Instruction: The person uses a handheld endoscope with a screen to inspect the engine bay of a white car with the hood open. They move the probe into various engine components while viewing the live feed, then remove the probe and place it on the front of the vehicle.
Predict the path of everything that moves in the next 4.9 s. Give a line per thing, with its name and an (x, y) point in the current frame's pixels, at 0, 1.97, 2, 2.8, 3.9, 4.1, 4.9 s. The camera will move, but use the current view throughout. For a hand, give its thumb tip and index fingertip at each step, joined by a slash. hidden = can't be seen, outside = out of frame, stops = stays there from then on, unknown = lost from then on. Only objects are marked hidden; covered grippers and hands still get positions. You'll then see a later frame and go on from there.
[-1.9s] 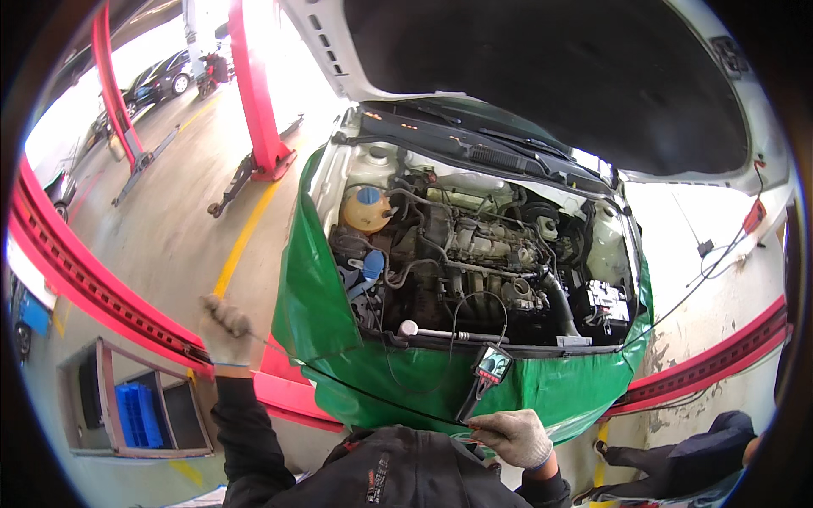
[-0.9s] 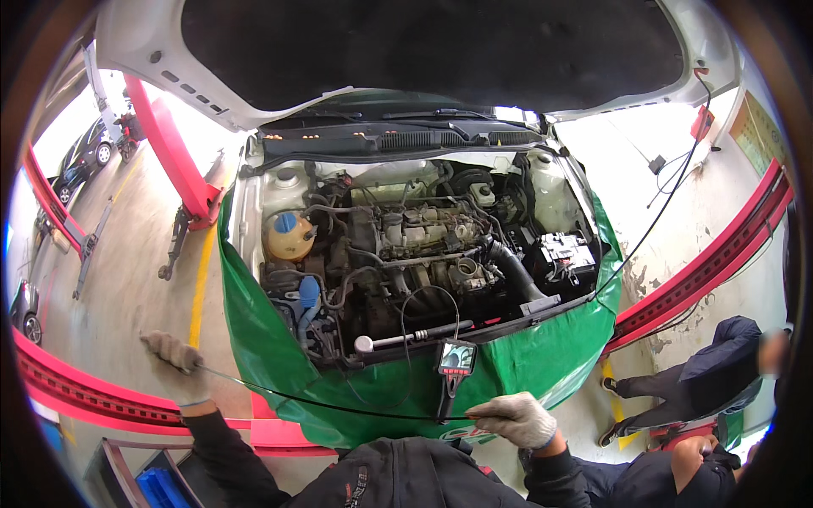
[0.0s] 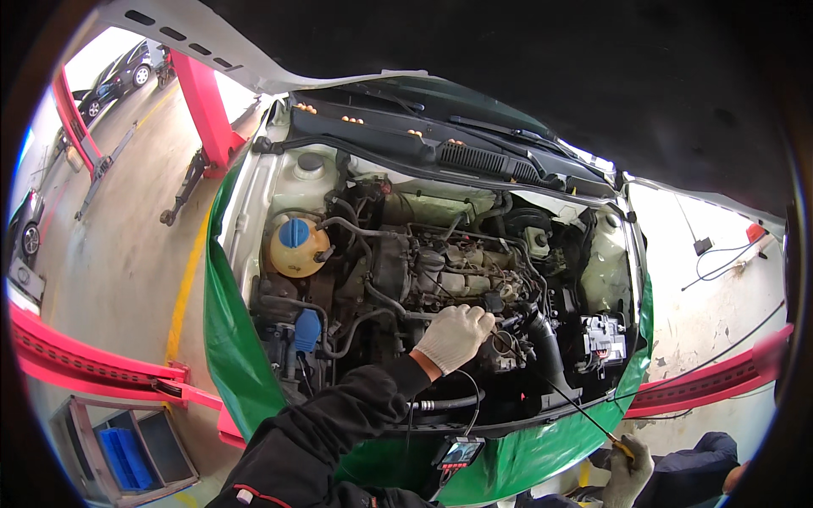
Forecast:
oil dipstick with yellow handle: (559, 391) (427, 272) (426, 273) (434, 243) (632, 319) (637, 378) outside
left hand: (486, 329)/(482, 325) (284, 410)/(277, 396) (284, 410)/(277, 396) (285, 409)/(280, 398) (397, 465)/(409, 433) (408, 499)/(438, 454) outside
right hand: (616, 453)/(624, 437) (432, 273)/(444, 270) (430, 273)/(444, 270) (452, 211)/(458, 213) unknown

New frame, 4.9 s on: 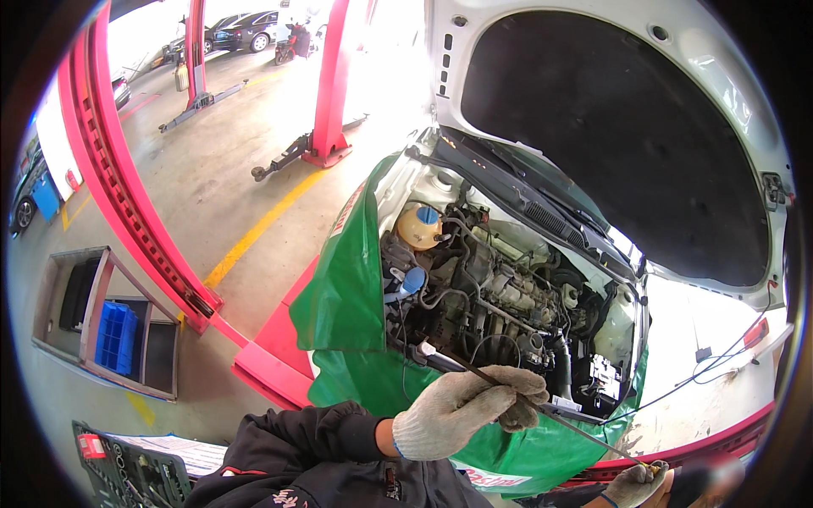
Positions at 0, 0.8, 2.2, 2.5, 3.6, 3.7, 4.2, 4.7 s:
oil dipstick with yellow handle: (553, 417) (554, 433) (567, 440) (553, 439) (566, 417) (563, 405) (560, 384) (554, 374)
left hand: (505, 392)/(536, 378) (495, 407)/(526, 399) (475, 362)/(516, 365) (411, 294)/(454, 318) (525, 317)/(532, 321) (525, 317)/(532, 320) (520, 310)/(528, 314) (507, 306)/(516, 308)
right hand: (663, 462)/(658, 464) (668, 479)/(664, 478) (640, 478)/(653, 468) (616, 476)/(623, 468) (582, 465)/(595, 461) (583, 465)/(599, 463) (589, 446)/(597, 444) (583, 431)/(593, 426)

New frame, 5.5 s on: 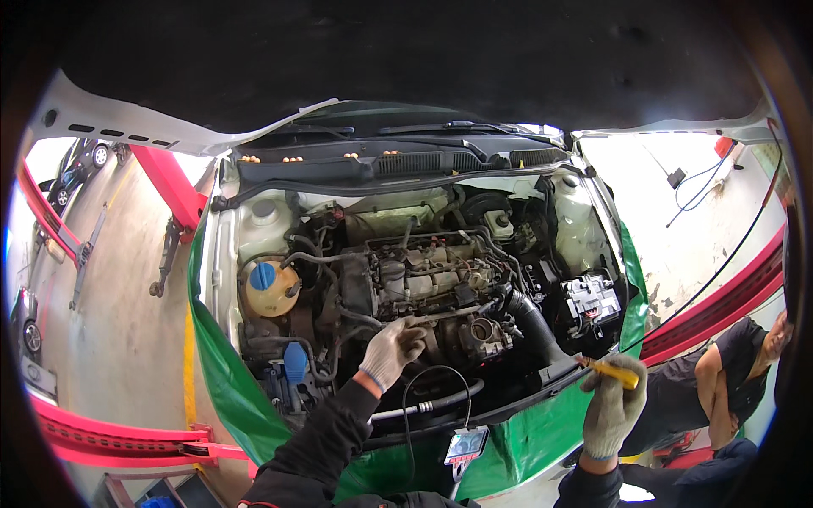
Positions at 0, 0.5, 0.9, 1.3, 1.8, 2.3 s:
oil dipstick with yellow handle: (523, 343) (422, 114) (367, 134) (379, 233) (374, 263) hidden
left hand: (399, 320)/(414, 321) (296, 419)/(291, 408) (307, 419)/(300, 409) stops
right hand: (611, 373)/(611, 360) (431, 73)/(431, 84) (364, 132)/(370, 131) (375, 240)/(380, 236) (376, 267)/(379, 258) (378, 275)/(377, 274)

